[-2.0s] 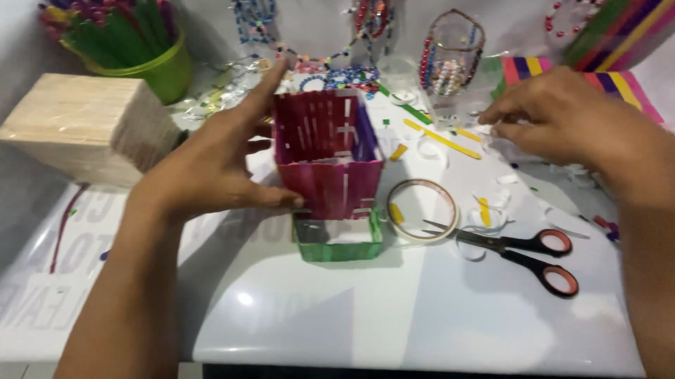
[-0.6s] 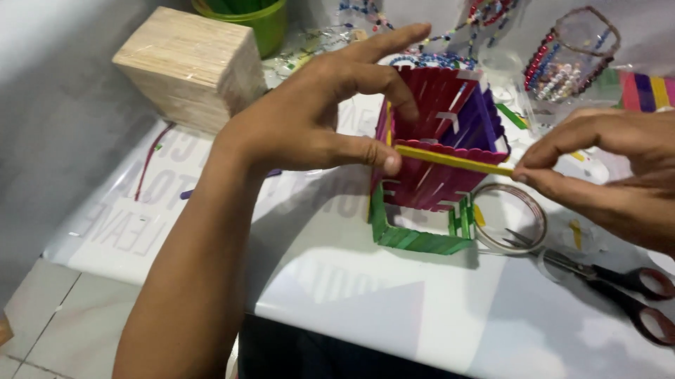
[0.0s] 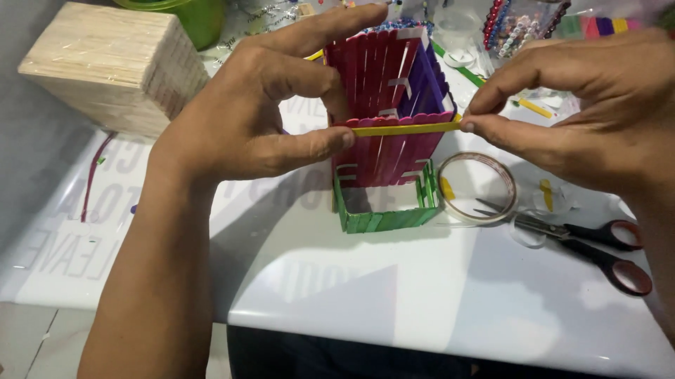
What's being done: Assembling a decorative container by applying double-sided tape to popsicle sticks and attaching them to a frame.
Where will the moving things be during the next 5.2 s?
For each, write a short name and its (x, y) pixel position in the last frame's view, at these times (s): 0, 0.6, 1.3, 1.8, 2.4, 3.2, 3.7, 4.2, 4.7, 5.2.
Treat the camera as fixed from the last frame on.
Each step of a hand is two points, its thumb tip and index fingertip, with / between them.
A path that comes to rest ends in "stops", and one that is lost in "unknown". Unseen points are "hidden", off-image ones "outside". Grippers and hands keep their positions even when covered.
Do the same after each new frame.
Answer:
multicolored popsicle stick container: (390, 135) (401, 133) (409, 128) (400, 132) (390, 134) (392, 130) (388, 127) (383, 130) (386, 124) (392, 113)
yellow popsicle stick: (406, 128) (410, 130) (426, 127) (413, 131) (404, 140) (401, 135) (405, 131) (405, 132) (410, 123) (414, 103)
left hand: (355, 134)/(350, 131) (364, 131)/(349, 129) (375, 128)/(378, 110) (368, 117)/(376, 100) (359, 100)/(360, 97) (346, 104)/(353, 94) (347, 99)/(360, 87) (347, 101)/(352, 97) (338, 101)/(333, 105) (337, 100)/(359, 86)
right hand: (453, 111)/(478, 106) (455, 121)/(479, 116) (447, 144)/(472, 99) (439, 138)/(443, 137) (414, 171)/(423, 131) (465, 172)/(477, 180) (464, 162)/(479, 170) (427, 151)/(415, 122) (438, 128)/(444, 128) (451, 94)/(446, 85)

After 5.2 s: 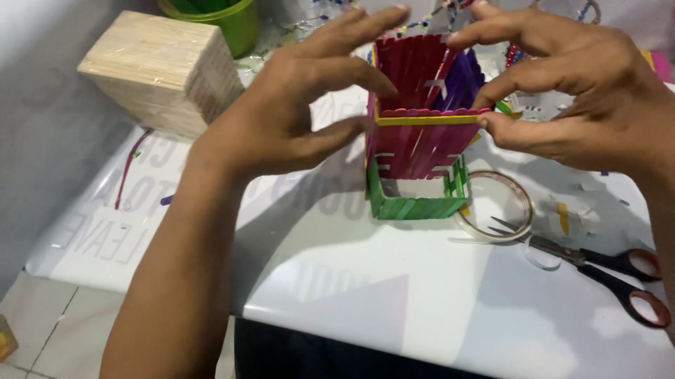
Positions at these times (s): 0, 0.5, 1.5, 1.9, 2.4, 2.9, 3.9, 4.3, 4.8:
left hand: (376, 113)/(398, 101) (390, 117)/(397, 115) (405, 118)/(393, 115) (398, 117)/(380, 113) (392, 114)/(379, 114) (394, 120)/(381, 118) (346, 53)/(350, 66) (382, 118)/(390, 104) (398, 120)/(383, 110)
right hand: (482, 114)/(479, 105) (478, 110)/(479, 103) (483, 130)/(478, 116) (479, 126)/(481, 111) (479, 132)/(478, 110) (473, 125)/(476, 110) (472, 111)/(471, 105) (465, 109)/(466, 102) (474, 110)/(471, 105)

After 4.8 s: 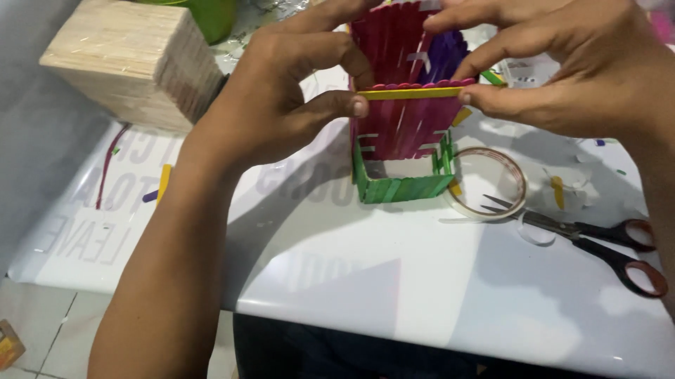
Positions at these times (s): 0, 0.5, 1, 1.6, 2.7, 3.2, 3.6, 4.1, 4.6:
multicolored popsicle stick container: (408, 105) (408, 104) (407, 104) (404, 112) (400, 112) (409, 113) (403, 141) (414, 162) (382, 144)
yellow popsicle stick: (424, 93) (431, 91) (441, 91) (430, 104) (425, 99) (432, 100) (418, 118) (363, 190) (352, 169)
left hand: (377, 99)/(360, 89) (383, 93)/(367, 87) (380, 78)/(357, 91) (380, 95)/(355, 104) (340, 32)/(324, 27) (426, 100)/(410, 102) (407, 112)/(394, 118) (353, 145)/(360, 139) (340, 136)/(350, 125)
right hand: (460, 84)/(456, 78) (456, 84)/(464, 85) (455, 77)/(466, 73) (460, 97)/(456, 92) (460, 90)/(454, 81) (454, 101)/(454, 90) unknown

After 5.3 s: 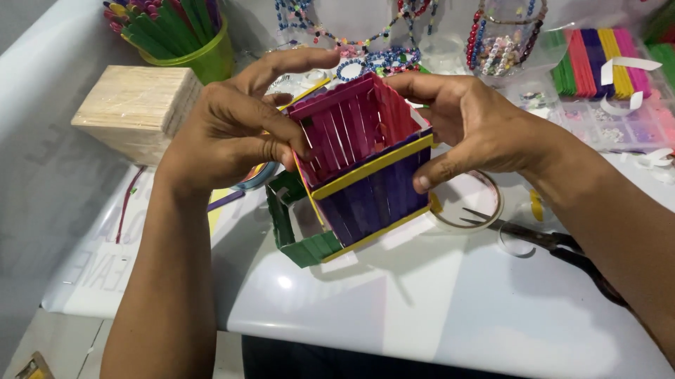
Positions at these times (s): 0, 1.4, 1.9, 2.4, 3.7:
multicolored popsicle stick container: (351, 172) (360, 142) (356, 142) stops
yellow popsicle stick: (308, 187) (378, 128) (375, 131) (371, 128) (371, 126)
left hand: (296, 157)/(307, 148) (369, 130)/(366, 121) (368, 134)/(359, 128) (315, 166)/(322, 83) (354, 140)/(350, 132)
right hand: (421, 190)/(363, 95) (393, 144)/(382, 114) (391, 137)/(386, 122) (389, 126)/(385, 117) (387, 123)/(386, 117)

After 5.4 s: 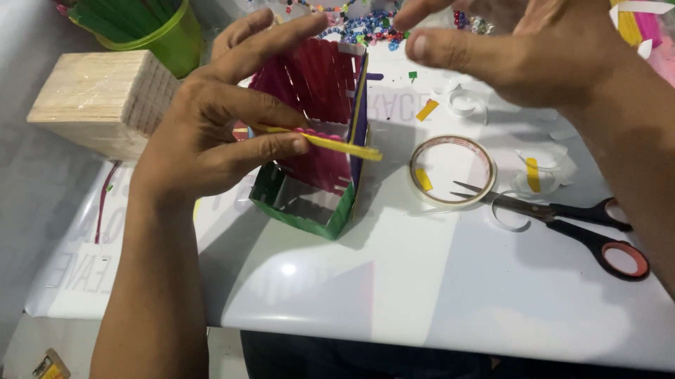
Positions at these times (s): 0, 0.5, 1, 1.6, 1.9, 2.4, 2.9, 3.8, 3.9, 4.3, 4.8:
multicolored popsicle stick container: (313, 142) (330, 126) (328, 123) (325, 119) (326, 121) (323, 121) (324, 120) (329, 120) stops
yellow popsicle stick: (319, 142) (341, 120) (349, 111) (349, 103) (350, 103) (347, 105) stops
left hand: (310, 144)/(322, 132) (348, 116)/(351, 116) (249, 97)/(264, 52) (289, 126)/(295, 106) (288, 125)/(295, 108) (285, 128)/(293, 113) (311, 165)/outside (345, 107)/(331, 112) (343, 109)/(330, 115) (339, 114)/(332, 117) (338, 108)/(329, 116)

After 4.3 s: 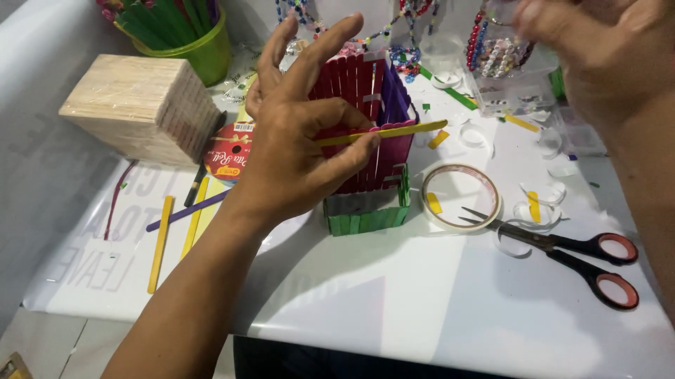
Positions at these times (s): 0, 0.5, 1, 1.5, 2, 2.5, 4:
left hand: (373, 139)/(366, 141) (375, 133)/(364, 139) (164, 48)/outside (383, 128)/(372, 127) (374, 129)/(363, 133) (373, 129)/(364, 133) (25, 107)/outside
right hand: (513, 17)/outside (385, 135)/(387, 128) (393, 126)/(384, 130) (388, 128)/(386, 128) (385, 135)/(383, 107) (401, 128)/(402, 86) (383, 127)/(378, 125)

